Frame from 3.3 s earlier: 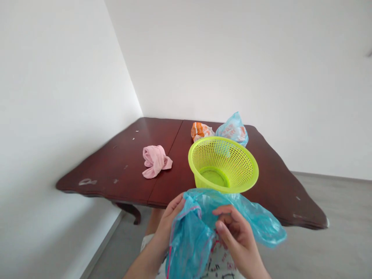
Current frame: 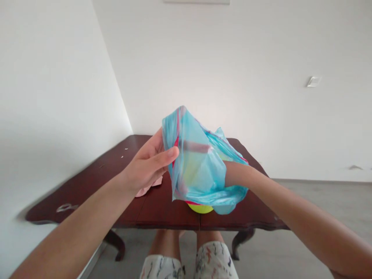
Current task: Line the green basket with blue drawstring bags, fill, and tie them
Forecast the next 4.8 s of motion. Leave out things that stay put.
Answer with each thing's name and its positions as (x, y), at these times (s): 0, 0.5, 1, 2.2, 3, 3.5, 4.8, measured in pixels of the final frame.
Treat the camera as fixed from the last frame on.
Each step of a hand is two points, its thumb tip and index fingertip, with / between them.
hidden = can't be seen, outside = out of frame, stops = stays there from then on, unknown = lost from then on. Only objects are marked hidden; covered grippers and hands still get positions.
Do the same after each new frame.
blue drawstring bag: (201, 164) (201, 166) (198, 166) (207, 167) (207, 168) (207, 167) (206, 171)
left hand: (178, 150)/(186, 125) (199, 146)/(198, 145) (183, 161)/(182, 157) (183, 166)/(177, 168) (190, 164)/(189, 164) (182, 156)/(183, 154) (190, 200)/(193, 177)

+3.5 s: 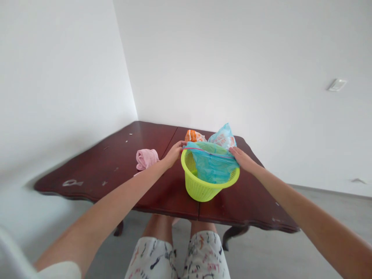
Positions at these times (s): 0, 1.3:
left hand: (188, 148)/(189, 146) (194, 192)/(199, 170)

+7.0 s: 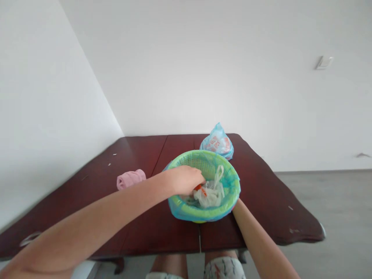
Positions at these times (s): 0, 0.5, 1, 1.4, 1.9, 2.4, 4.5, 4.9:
blue drawstring bag: hidden hidden hidden (203, 190) (203, 190) (199, 182) (190, 179) (187, 183)
orange and white plastic bag: (208, 193) (197, 194) stops
left hand: (195, 190)/(201, 192) (199, 166)/(204, 166) (169, 210)/(165, 197) (180, 219)/(184, 222) (181, 218)/(182, 216) (182, 210)/(177, 197) (161, 158)/(164, 168) (157, 152)/(161, 163)

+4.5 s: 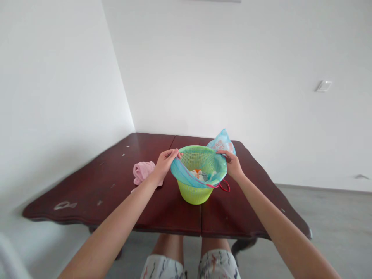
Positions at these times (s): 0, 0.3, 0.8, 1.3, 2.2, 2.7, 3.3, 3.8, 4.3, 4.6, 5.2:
blue drawstring bag: (199, 170) (196, 173) (198, 174) (205, 174) (211, 173) (201, 169) (201, 170) (204, 171) (203, 172) stops
left hand: (179, 149)/(179, 159) (176, 145)/(177, 155) (176, 167)/(180, 159) (181, 175)/(188, 176) (212, 196)/(206, 189) (207, 195)/(206, 188) (181, 156)/(178, 159) (175, 152)/(170, 155) (169, 150)/(166, 148) (171, 155)/(169, 147) (168, 142)/(161, 136)
right hand: (217, 158)/(217, 156) (224, 158)/(221, 160) (221, 160)/(222, 158) (217, 154)/(218, 151) (219, 138)/(218, 139) (220, 150)/(221, 145) (230, 170)/(229, 169) (239, 166)/(238, 168) (243, 169)/(241, 166) (246, 171)/(243, 164) (248, 170)/(240, 168)

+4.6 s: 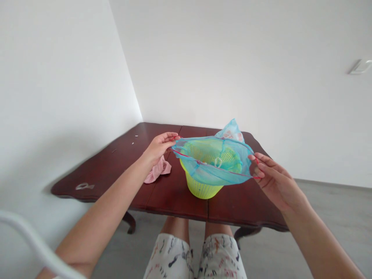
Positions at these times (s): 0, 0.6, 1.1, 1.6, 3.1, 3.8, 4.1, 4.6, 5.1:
blue drawstring bag: (212, 162) (213, 163) (219, 170) (223, 175) (222, 159) (217, 170) (213, 164) stops
left hand: (178, 143)/(177, 136) (175, 130)/(169, 123) (186, 138)/(181, 131) (195, 147)/(197, 132) (215, 95)/(228, 97) (250, 135)/(235, 138) (232, 116)/(228, 137) (213, 114)/(232, 143) (220, 110)/(222, 136)
right hand: (258, 162)/(255, 155) (262, 161)/(251, 159) (283, 162)/(267, 165) (281, 179)/(272, 158) (248, 90)/(249, 113) (225, 125)/(217, 129) (237, 125)/(232, 120) (229, 134)/(225, 136) (260, 115)/(260, 121)

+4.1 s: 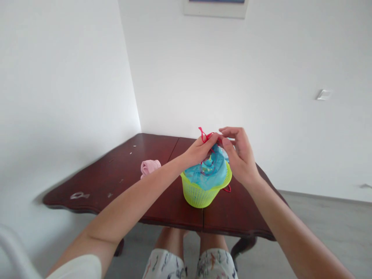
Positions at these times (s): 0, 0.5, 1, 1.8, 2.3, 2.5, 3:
blue drawstring bag: (208, 169) (208, 171) (207, 171) (206, 170) (207, 171) (206, 174) (215, 167)
left hand: (221, 131)/(220, 147) (208, 129)/(223, 152) (213, 126)/(215, 146) (204, 132)/(215, 137) (219, 145)/(217, 144) (210, 141)/(221, 139) (203, 184)/(219, 180)
right hand: (225, 138)/(221, 134) (220, 145)/(217, 146) (240, 131)/(241, 135) (234, 150)/(233, 151) (217, 152)/(216, 139) (210, 146)/(205, 156) (225, 140)/(222, 149)

